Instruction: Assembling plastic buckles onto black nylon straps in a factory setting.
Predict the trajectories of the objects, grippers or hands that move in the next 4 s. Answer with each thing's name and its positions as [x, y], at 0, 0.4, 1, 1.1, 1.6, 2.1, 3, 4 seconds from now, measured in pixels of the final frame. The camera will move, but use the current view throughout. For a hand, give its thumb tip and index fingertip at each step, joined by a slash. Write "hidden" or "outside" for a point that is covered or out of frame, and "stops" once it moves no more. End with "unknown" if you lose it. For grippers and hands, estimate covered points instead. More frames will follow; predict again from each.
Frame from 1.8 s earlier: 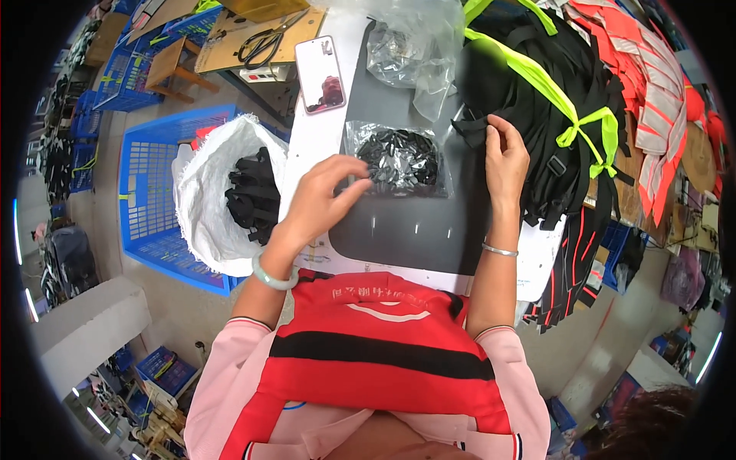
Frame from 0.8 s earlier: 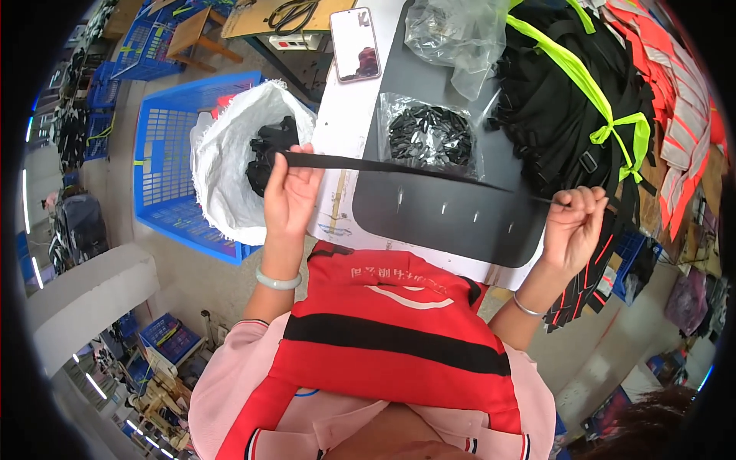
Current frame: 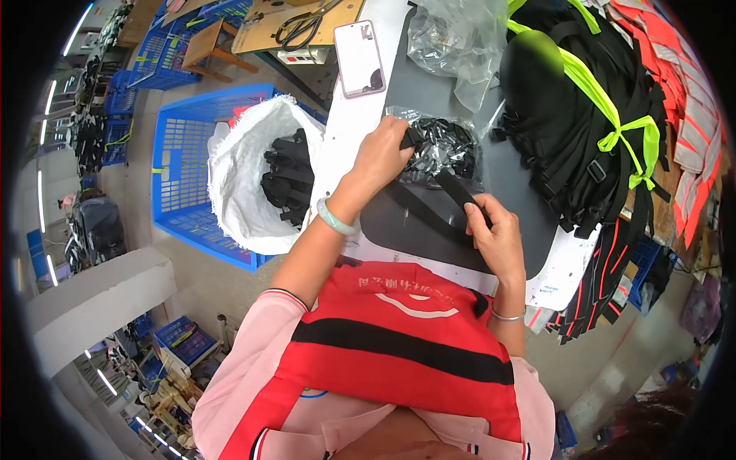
black nylon strap: [428, 215] [436, 220] [426, 226] [426, 227] [425, 228] [420, 235] [423, 241] [431, 234]
small black plastic buckle: hidden [424, 153] [425, 176] [427, 184] [431, 192] hidden hidden hidden
left hand: [409, 145]/[405, 129] [416, 156]/[419, 152] [425, 182]/[427, 173] [429, 190]/[431, 181] [427, 184]/[423, 194] [378, 152]/[423, 172] [418, 214]/[439, 178] [450, 258]/[457, 194]
right hand: [469, 208]/[470, 210] [459, 196]/[461, 197] [446, 203]/[452, 200] [447, 204]/[450, 198] [440, 206]/[447, 193] [438, 209]/[435, 220] [429, 214]/[430, 218] [444, 215]/[435, 216]

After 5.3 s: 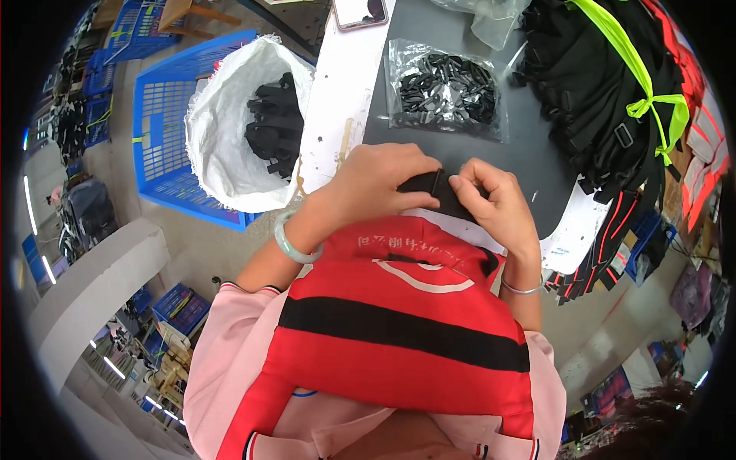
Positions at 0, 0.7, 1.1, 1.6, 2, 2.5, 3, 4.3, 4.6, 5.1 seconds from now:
black nylon strap: [443, 191] [436, 198] [431, 188] [314, 137] [269, 118] hidden hidden hidden hidden hidden
black nylon strap: hidden hidden hidden hidden [537, 68] [506, 118] [450, 138] [442, 154] [437, 163] [431, 172]
small black plastic buckle: hidden hidden hidden hidden hidden hidden hidden [445, 106] [447, 119] [437, 128]
left hand: [428, 196]/[434, 165] [430, 206]/[442, 173] [426, 172]/[417, 169] [142, 147]/[157, 119] [221, 110]/[219, 107] [459, 168]/[454, 162] [287, 122]/[289, 117] [442, 97]/[435, 100] [440, 116]/[438, 112] [436, 138]/[433, 121]
right hand: [460, 176]/[470, 186] [452, 188]/[459, 196] [427, 184]/[442, 161] [464, 172]/[475, 147] [548, 77]/[552, 70] [516, 139]/[511, 122] [646, 194]/[638, 186] [462, 135]/[471, 142] [466, 139]/[473, 143] [457, 154]/[461, 151]

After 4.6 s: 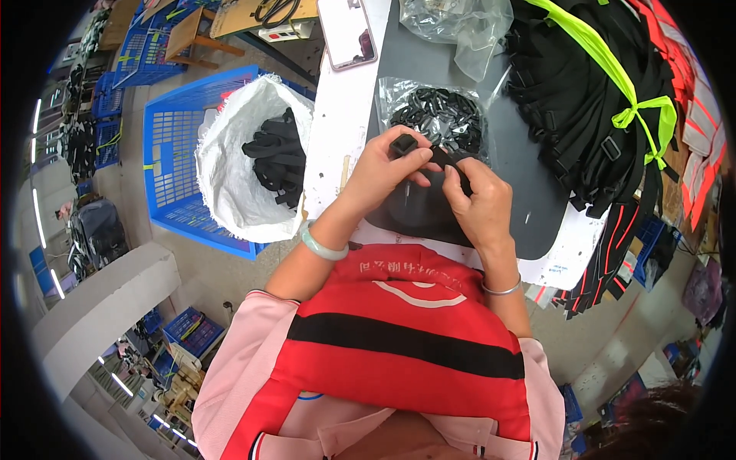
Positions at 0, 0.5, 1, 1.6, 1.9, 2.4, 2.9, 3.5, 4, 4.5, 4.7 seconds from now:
black nylon strap: [428, 195] [422, 204] [420, 218] [419, 193] [400, 215] [427, 213] [468, 202] [434, 217] [440, 221] [426, 210] [421, 205]
small black plastic buckle: [435, 153] [426, 162] [438, 183] hidden hidden hidden hidden hidden hidden hidden hidden
left hand: [427, 150]/[426, 147] [425, 172]/[422, 155] [433, 184]/[427, 180] [401, 161]/[394, 159] [337, 135]/[405, 152] [439, 205]/[434, 143] [411, 224]/[408, 192] [415, 221]/[427, 190] [411, 223]/[421, 190] [423, 220]/[421, 179] [412, 200]/[404, 182]
right hand: [454, 170]/[460, 174] [445, 186]/[449, 183] [446, 188]/[447, 185] [442, 198]/[447, 189] [424, 200]/[424, 211] [454, 181]/[441, 169] [599, 188]/[586, 183] [451, 206]/[462, 214] [483, 199]/[489, 210] [431, 216]/[435, 200] [413, 215]/[424, 178]

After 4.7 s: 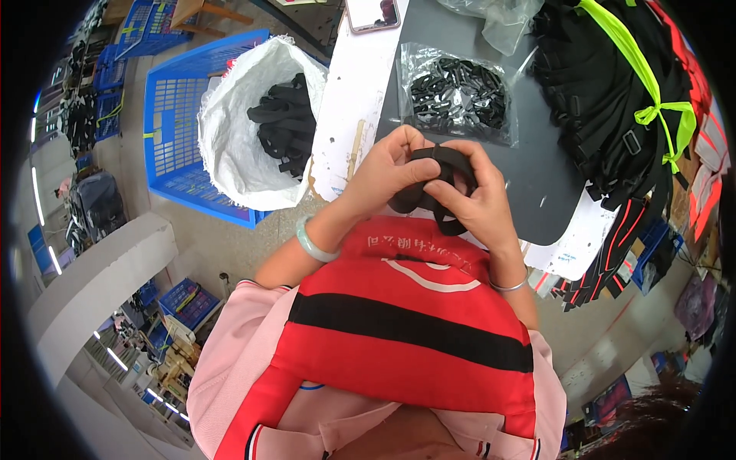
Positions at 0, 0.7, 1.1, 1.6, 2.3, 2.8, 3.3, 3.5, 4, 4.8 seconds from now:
black nylon strap: [439, 178] [390, 156] [240, 122] hidden hidden hidden hidden hidden hidden hidden
black nylon strap: hidden hidden hidden [559, 117] [439, 146] [462, 191] [465, 168] [442, 187] [439, 190] [435, 198]
small black plastic buckle: hidden hidden hidden hidden hidden hidden hidden [456, 145] [437, 137] [447, 166]
left hand: [430, 172]/[423, 153] [293, 126]/[308, 129] [136, 160]/[145, 158] [450, 153]/[452, 131] [287, 121]/[290, 119] [449, 121]/[451, 102] [464, 148]/[464, 141] [450, 146]/[452, 143] [432, 133]/[434, 138] [448, 174]/[446, 159]
right hand: [430, 188]/[444, 151] [425, 185]/[441, 158] [569, 151]/[584, 135] [520, 163]/[512, 154] [634, 184]/[623, 175] [506, 163]/[505, 172] [475, 144]/[479, 138] [465, 141]/[469, 137] [469, 164]/[475, 168] [460, 186]/[464, 182]

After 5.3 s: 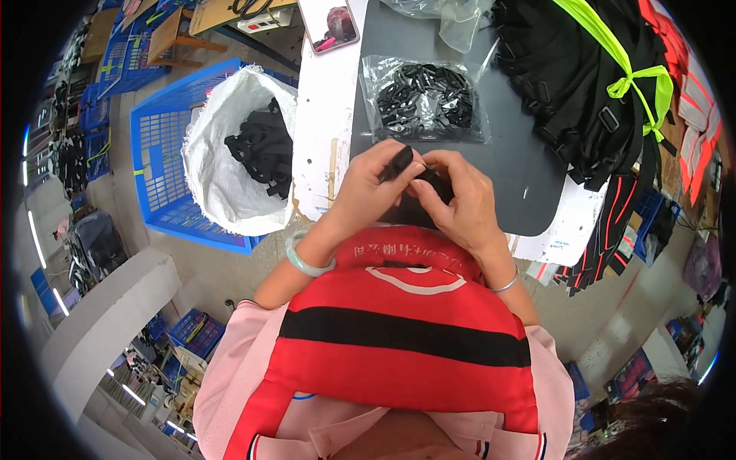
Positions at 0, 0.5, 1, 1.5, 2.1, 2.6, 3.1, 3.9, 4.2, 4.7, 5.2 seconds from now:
black nylon strap: [420, 201] [412, 192] [405, 190] [418, 197] [432, 186] [453, 205] [423, 205] [362, 171] [211, 165] hidden hidden
left hand: [420, 168]/[419, 169] [408, 152]/[405, 155] [395, 159]/[418, 143] [424, 214]/[414, 180] [411, 204]/[411, 175] [401, 212]/[401, 185] [396, 212]/[407, 184] [250, 151]/[279, 138] [128, 197]/[138, 185] [305, 137]/[303, 139] [373, 155]/[372, 154]
right hand: [421, 181]/[435, 170] [432, 177]/[435, 167] [418, 169]/[418, 183] [434, 185]/[422, 177] [460, 175]/[468, 188] [508, 164]/[513, 181] [439, 200]/[448, 205] [425, 198]/[431, 171] [565, 164]/[572, 149] [575, 137]/[610, 126] [588, 126]/[607, 116]

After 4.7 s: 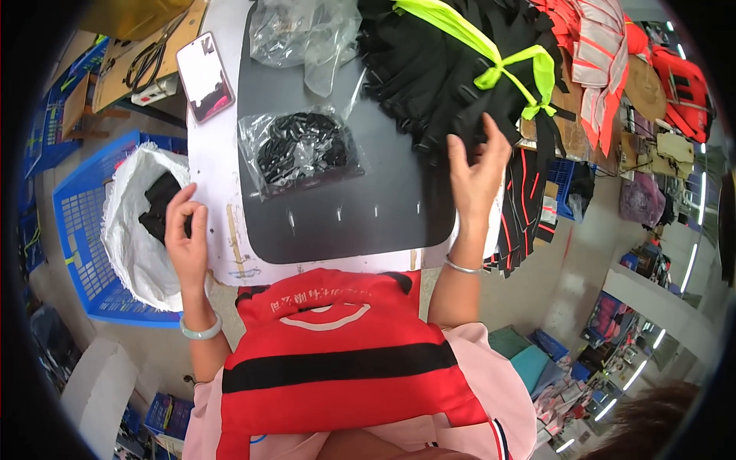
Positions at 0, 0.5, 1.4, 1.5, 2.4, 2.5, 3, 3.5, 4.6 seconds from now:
black nylon strap: hidden [468, 121] [292, 257] [297, 258] [310, 237] [311, 239] [311, 246] [305, 248] [296, 250]
small black plastic buckle: hidden hidden hidden hidden [290, 165] [288, 167] [293, 175] [291, 192] hidden
left hand: [202, 210]/[201, 212] [262, 215]/[261, 215] [183, 207]/[179, 189] [187, 198]/[185, 178] [283, 156]/[286, 157] [284, 157]/[287, 160] [281, 166]/[287, 168] [283, 201]/[287, 185] [223, 188]/[283, 188]
right hand: [454, 141]/[489, 119] [463, 129]/[483, 112] [409, 200]/[400, 214] [388, 211]/[387, 227] [334, 188]/[344, 187] [327, 189]/[338, 190] [310, 188]/[322, 190] [313, 205]/[321, 206] [303, 218]/[305, 229]

